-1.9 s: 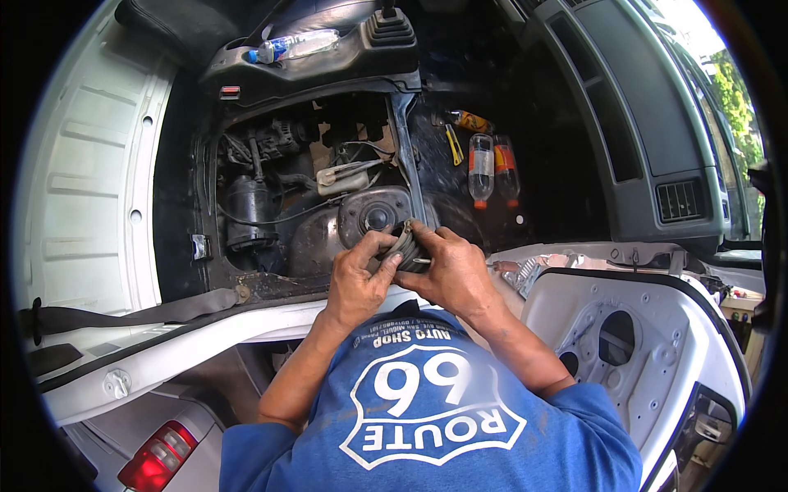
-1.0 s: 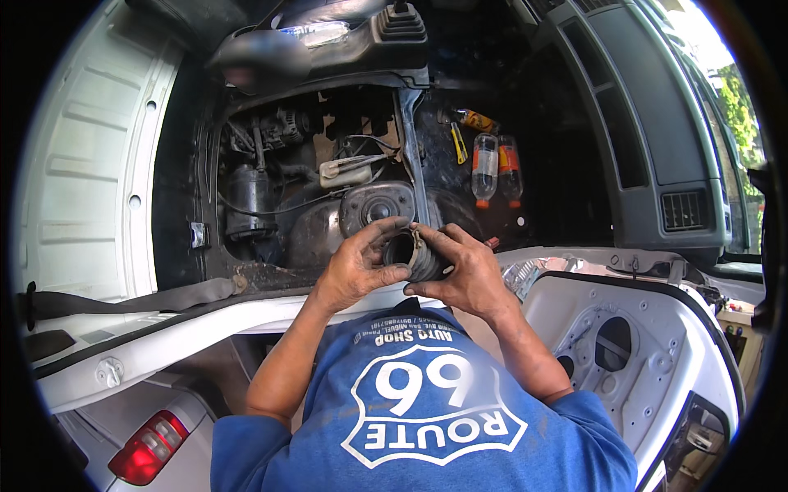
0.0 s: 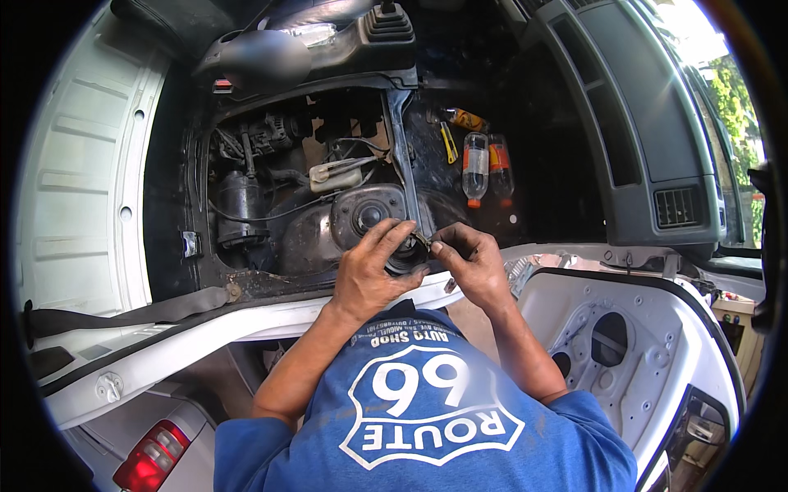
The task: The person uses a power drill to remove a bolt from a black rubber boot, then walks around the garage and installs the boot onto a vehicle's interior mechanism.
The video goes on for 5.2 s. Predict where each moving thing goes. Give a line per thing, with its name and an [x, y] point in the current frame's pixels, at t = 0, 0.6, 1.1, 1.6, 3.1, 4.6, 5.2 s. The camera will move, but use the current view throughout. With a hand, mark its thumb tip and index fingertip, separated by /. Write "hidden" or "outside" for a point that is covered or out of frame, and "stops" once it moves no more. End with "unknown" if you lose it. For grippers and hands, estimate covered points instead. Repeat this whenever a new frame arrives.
black ribbed rubber boot: [406, 251] [416, 247] [411, 246] [406, 255] [411, 248] [417, 282] [415, 280]
red-handled screwdriver: [451, 284] [454, 290] [449, 296] [447, 296] hidden [487, 330] [497, 304]
left hand: [421, 275]/[410, 223] [412, 260]/[402, 228] [399, 249]/[395, 229] [395, 247]/[390, 243] [393, 247]/[386, 235] [363, 294]/[381, 251] [369, 301]/[374, 253]
right hand: [433, 247]/[434, 245] [436, 238]/[435, 236] [429, 247]/[430, 240] [423, 254]/[423, 249] [420, 275]/[423, 234] [429, 307]/[440, 272] [435, 303]/[437, 266]

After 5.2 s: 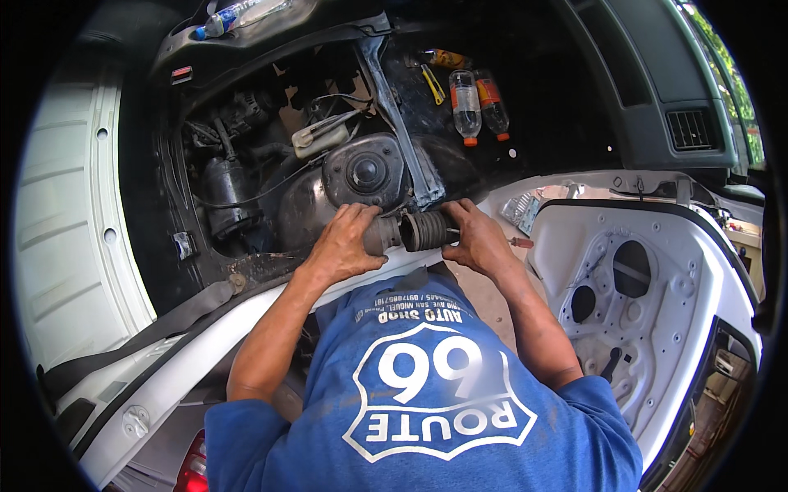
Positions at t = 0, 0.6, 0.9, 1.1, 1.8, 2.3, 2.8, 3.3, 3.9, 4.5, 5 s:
black ribbed rubber boot: [425, 230] [421, 230] [420, 227] [415, 227] [408, 231] [398, 224] [404, 222] [405, 220] [404, 221] [392, 214] [391, 213]
red-handled screwdriver: [515, 242] [507, 232] [501, 227] [497, 218] [479, 188] [478, 182] [461, 151] [458, 161] [467, 157] [456, 149] [459, 152]
left hand: [380, 261]/[375, 209] [386, 264]/[385, 211] [388, 259]/[386, 208] [389, 258]/[386, 209] [393, 260]/[386, 195] [388, 257]/[376, 191] [387, 255]/[374, 206] [397, 246]/[383, 202] [388, 253]/[383, 196] [387, 243]/[371, 190] [394, 237]/[371, 190]
right hand: [449, 251]/[445, 212] [444, 248]/[438, 209] [442, 243]/[432, 204] [433, 250]/[422, 205] [418, 251]/[403, 209] [413, 240]/[394, 202] [423, 244]/[398, 202] [420, 239]/[399, 204] [422, 242]/[402, 204] [406, 233]/[389, 194] [405, 236]/[389, 196]

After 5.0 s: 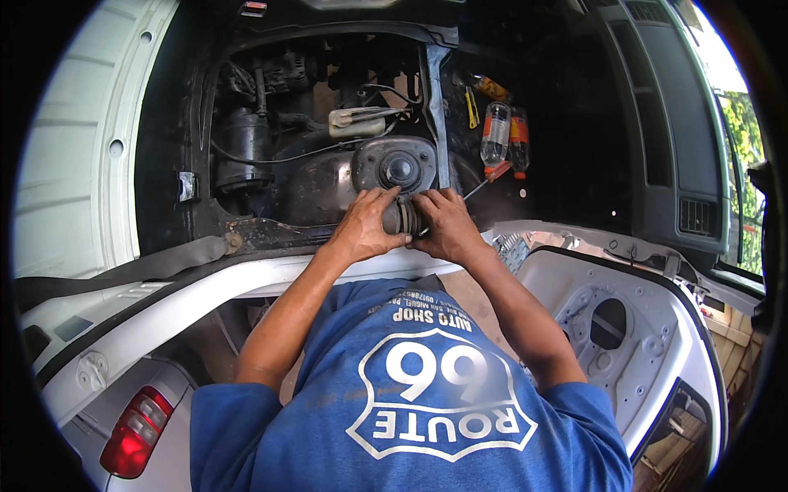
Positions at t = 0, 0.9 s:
left hand: [407, 241]/[397, 189] [391, 236]/[388, 206]

